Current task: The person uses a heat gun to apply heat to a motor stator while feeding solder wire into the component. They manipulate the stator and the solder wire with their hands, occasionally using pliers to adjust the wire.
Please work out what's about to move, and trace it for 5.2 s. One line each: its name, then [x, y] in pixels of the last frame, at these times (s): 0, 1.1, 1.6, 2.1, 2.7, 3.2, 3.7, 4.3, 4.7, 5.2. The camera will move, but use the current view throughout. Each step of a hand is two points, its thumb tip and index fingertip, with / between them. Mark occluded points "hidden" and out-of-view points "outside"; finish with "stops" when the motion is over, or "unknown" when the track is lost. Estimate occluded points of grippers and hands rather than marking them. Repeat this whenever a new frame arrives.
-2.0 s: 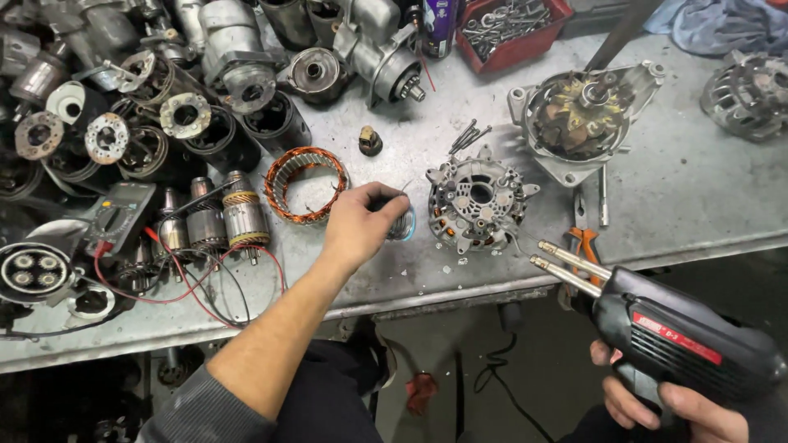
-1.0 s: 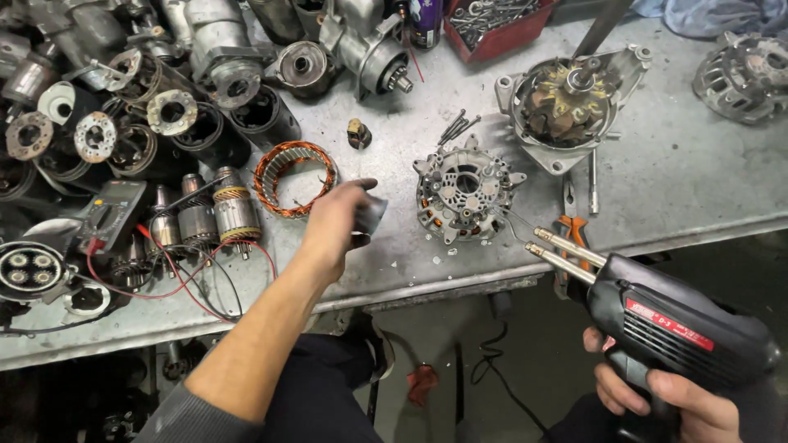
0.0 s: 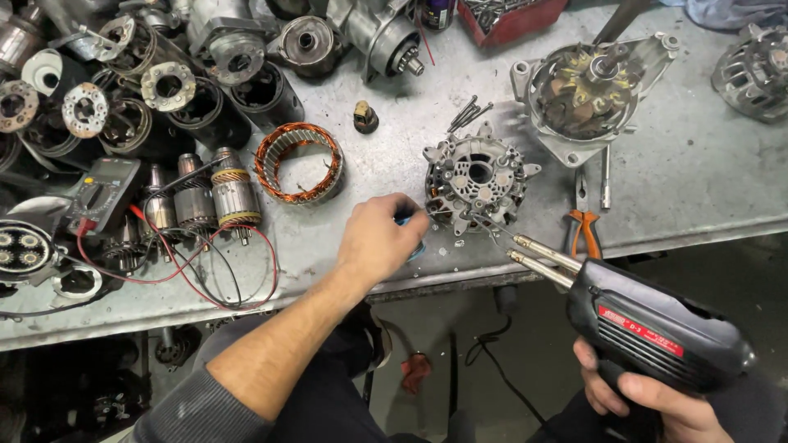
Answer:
blue spool of solder wire: [409, 229] [418, 221] stops

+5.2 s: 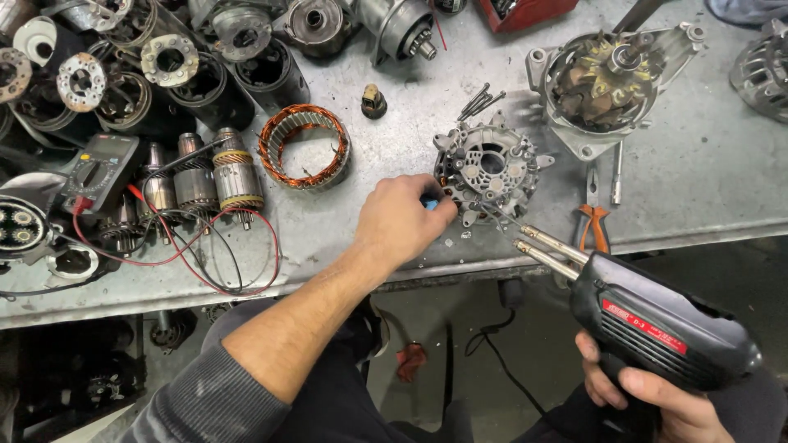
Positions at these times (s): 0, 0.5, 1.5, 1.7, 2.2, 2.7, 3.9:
black soldering gun: [645, 327] [643, 330] [663, 333] [648, 346] [614, 344] [613, 347] [629, 340]
blue spool of solder wire: [430, 204] [431, 206] [413, 189] [416, 194] [419, 194] [421, 198] [427, 195]
left hand: [448, 206]/[439, 201] [450, 209]/[441, 202] [432, 187]/[423, 184] [433, 192]/[425, 187] [437, 197]/[429, 191] [440, 203]/[433, 195] [447, 199]/[439, 191]
right hand: [631, 379]/[602, 305] [628, 380]/[597, 306] [650, 383]/[596, 326] [720, 357]/[659, 301] [601, 368]/[583, 320] [633, 366]/[622, 314] [582, 390]/[575, 327]

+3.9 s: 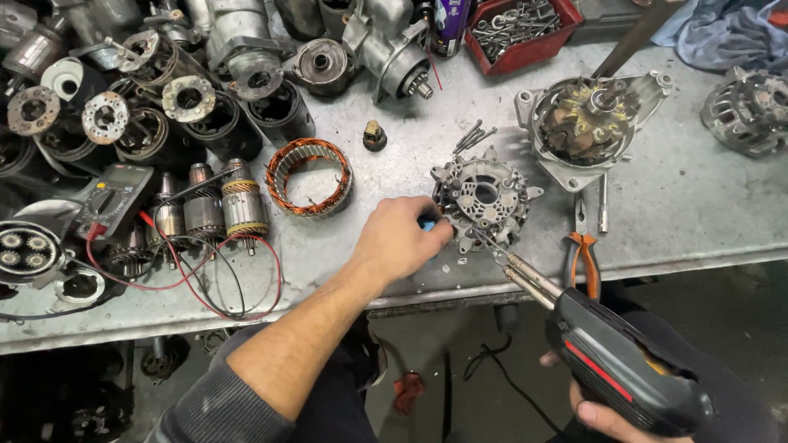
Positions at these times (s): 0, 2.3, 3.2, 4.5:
black soldering gun: [618, 361] hidden [714, 339] [704, 349]
blue spool of solder wire: [427, 224] hidden hidden [405, 237]
alternator end housing with stator: [483, 202] [497, 195] [482, 203] [482, 203]
left hand: [446, 228]/[438, 220] [473, 232]/[473, 174] [386, 253]/[360, 235] [420, 200]/[424, 212]

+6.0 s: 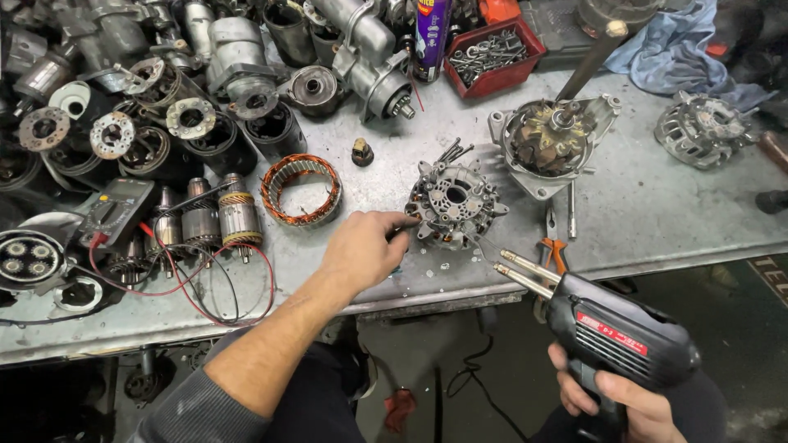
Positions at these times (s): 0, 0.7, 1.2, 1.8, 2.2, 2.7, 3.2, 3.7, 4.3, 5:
black soldering gun: [613, 332] [595, 323] [595, 324] [596, 323] [598, 323] [598, 323] [595, 321] [601, 318] stops
blue spool of solder wire: [394, 240] [398, 241] [400, 244] [401, 240] [405, 238] [406, 233] stops
right hand: [606, 382]/[569, 335] [586, 371]/[564, 296] [586, 371]/[566, 294] [586, 372]/[567, 293] [588, 370]/[565, 299] [589, 370]/[556, 312] [586, 370]/[568, 289] [594, 365]/[561, 306] [592, 358]/[556, 307] [603, 352]/[558, 305]

